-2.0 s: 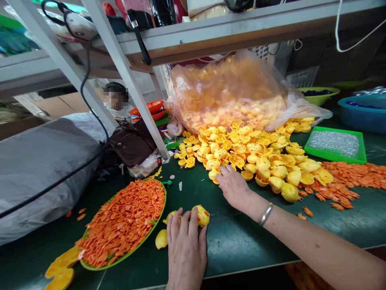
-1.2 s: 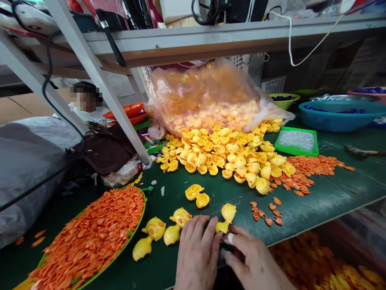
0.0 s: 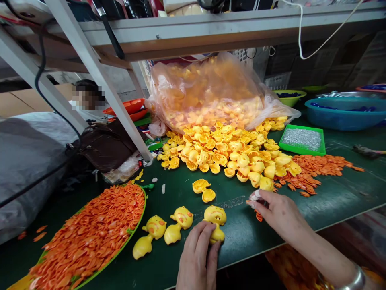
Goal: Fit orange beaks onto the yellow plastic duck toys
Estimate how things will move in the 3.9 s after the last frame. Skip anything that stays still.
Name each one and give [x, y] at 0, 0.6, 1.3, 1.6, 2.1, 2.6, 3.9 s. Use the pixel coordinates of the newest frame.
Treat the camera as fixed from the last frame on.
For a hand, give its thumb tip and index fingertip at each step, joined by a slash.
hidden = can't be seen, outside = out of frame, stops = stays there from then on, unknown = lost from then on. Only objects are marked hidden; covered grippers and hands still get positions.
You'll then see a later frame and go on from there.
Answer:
yellow plastic duck toy: [215, 223] [217, 225] [217, 226] [216, 227] [215, 223] [206, 225] [218, 232]
left hand: [216, 244]/[216, 226] [220, 248]/[219, 230] [218, 249]/[220, 229] [218, 248]/[215, 225] [215, 242]/[214, 224] [204, 249]/[202, 230] [212, 254]/[215, 230]
right hand: [250, 203]/[251, 205] [225, 216]/[224, 227] [229, 220]/[225, 224] [233, 226]/[235, 241] [225, 223]/[226, 227] [280, 197]/[283, 196] [284, 225]/[279, 216]

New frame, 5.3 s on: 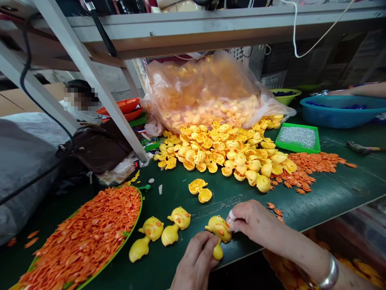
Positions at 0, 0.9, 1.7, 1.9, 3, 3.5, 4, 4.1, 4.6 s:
yellow plastic duck toy: [176, 225] [176, 225] [176, 225] [163, 223] [162, 226] stops
yellow plastic duck toy: [218, 235] [221, 231] [204, 233] [190, 226] [183, 230] stops
yellow plastic duck toy: [201, 190] [201, 190] [201, 190] [200, 189] [220, 217] [219, 220] [219, 222] stops
small orange plastic piece: hidden hidden hidden hidden [266, 202] [224, 217] hidden hidden hidden
left hand: [211, 257]/[221, 240] [224, 249]/[219, 216] [204, 243]/[200, 218] [189, 237]/[185, 216] [221, 239]/[219, 217] [221, 242]/[222, 225] [222, 244]/[223, 229] stops
right hand: [234, 223]/[235, 232] [239, 225]/[236, 231] [217, 211]/[218, 212] [212, 201]/[208, 205] [268, 202]/[269, 202] [230, 214]/[227, 222] [230, 216]/[227, 227] [231, 215]/[227, 224] [225, 221]/[232, 230]

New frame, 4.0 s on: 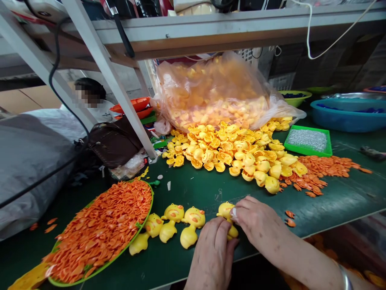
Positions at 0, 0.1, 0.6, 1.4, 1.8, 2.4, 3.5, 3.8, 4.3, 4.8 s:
small orange plastic piece: hidden hidden hidden hidden hidden [288, 183] [244, 214] [239, 214] [235, 217] hidden
left hand: [231, 240]/[233, 225] [232, 240]/[232, 224] [231, 243]/[231, 224] [224, 237]/[225, 218] [225, 236]/[227, 215] [225, 237]/[226, 217] [233, 238]/[232, 221] [229, 244]/[225, 217] [229, 244]/[229, 216] [226, 246]/[229, 216]
right hand: [238, 213]/[236, 224] [240, 213]/[236, 220] [232, 219]/[240, 228] [279, 192]/[280, 194] [287, 182]/[284, 184] [292, 181]/[293, 186] [246, 212]/[242, 214] [241, 214]/[238, 215] [237, 213]/[239, 220] [244, 219]/[247, 231]

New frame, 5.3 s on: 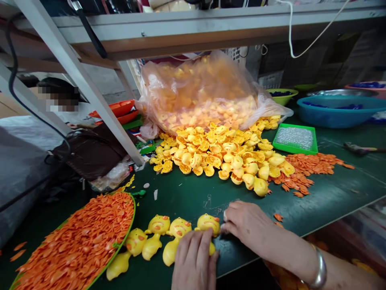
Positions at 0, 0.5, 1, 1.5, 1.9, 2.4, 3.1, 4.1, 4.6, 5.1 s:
yellow plastic duck toy: [177, 238] [165, 234] [167, 238] stops
yellow plastic duck toy: [208, 231] [194, 221] [194, 220] [194, 220] [192, 221] stops
yellow plastic duck toy: [261, 184] [264, 186] [267, 187] [270, 189] [229, 235] [219, 242] [220, 241] [216, 245] [217, 246] [214, 243]
small orange plastic piece: hidden hidden hidden hidden hidden [251, 218] [242, 230] hidden hidden hidden
left hand: [212, 252]/[210, 230] [199, 240]/[197, 225] [199, 238]/[196, 224] [199, 239]/[196, 225] [213, 255]/[207, 229] [216, 257]/[218, 237] [224, 265]/[216, 235] [222, 268]/[214, 239] [220, 268]/[209, 238] [215, 264]/[208, 236]
right hand: [226, 218]/[231, 222] [256, 174]/[256, 175] [264, 181]/[263, 177] [266, 195]/[265, 182] [245, 248]/[229, 211] [256, 220]/[251, 221] [245, 231]/[241, 229] [232, 236]/[228, 249] unknown

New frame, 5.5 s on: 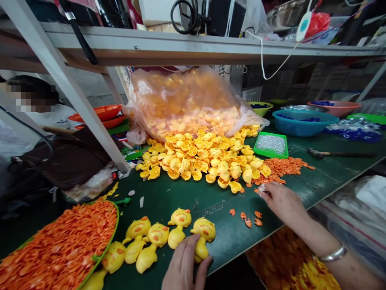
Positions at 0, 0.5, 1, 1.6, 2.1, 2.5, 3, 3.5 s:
yellow plastic duck toy: [203, 238] [203, 237] [203, 238] [206, 240] [206, 241] [207, 244] stops
small orange plastic piece: hidden hidden [246, 188] [218, 230] [216, 231] hidden hidden hidden
left hand: [206, 258]/[199, 236] [207, 257]/[200, 236] [207, 258]/[201, 237] [205, 261]/[203, 239] [206, 266]/[207, 241] [207, 269]/[209, 244] [212, 257]/[206, 228] [212, 257]/[207, 227]
right hand: [260, 192]/[260, 194] [249, 184]/[253, 186] [247, 189]/[248, 189] [222, 230]/[218, 232] [221, 233]/[216, 236] [218, 235]/[218, 236] [224, 235]/[227, 239] [221, 235]/[225, 247]

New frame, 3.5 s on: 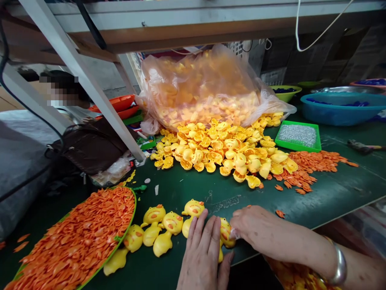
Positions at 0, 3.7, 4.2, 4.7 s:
yellow plastic duck toy: [126, 247] [150, 237] hidden hidden
left hand: [227, 250]/[222, 221] [154, 258]/[158, 235] unknown

